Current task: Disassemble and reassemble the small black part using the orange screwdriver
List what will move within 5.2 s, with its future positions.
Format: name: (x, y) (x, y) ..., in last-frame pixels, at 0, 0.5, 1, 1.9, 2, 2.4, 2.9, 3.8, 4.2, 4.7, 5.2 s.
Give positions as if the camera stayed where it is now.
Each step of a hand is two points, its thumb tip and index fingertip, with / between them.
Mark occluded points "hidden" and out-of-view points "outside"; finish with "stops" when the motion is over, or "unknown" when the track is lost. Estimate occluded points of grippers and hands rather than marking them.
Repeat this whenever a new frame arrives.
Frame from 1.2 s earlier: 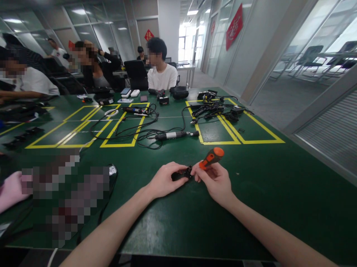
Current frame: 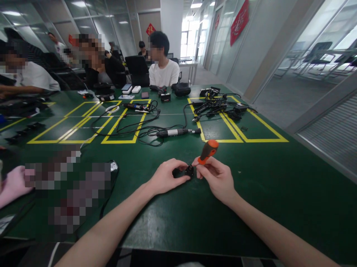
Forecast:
left hand: (188, 178)/(188, 170) (189, 178)/(188, 170) (189, 179)/(188, 170) (178, 169)/(183, 169) (179, 172)/(184, 172) (183, 178)/(187, 171) (191, 178)/(190, 169) (185, 179)/(190, 167) (189, 177)/(190, 169) stops

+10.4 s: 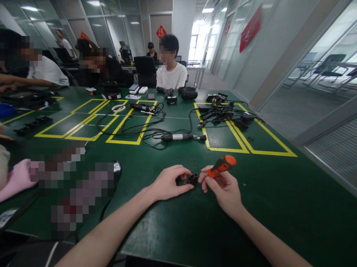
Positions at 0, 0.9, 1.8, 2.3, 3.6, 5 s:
orange and black screwdriver: (215, 171) (211, 167) (214, 166) (207, 165) (208, 169) (213, 168)
left hand: (192, 188)/(191, 179) (184, 186)/(184, 185) (192, 185)/(194, 175) (193, 188)/(193, 179) stops

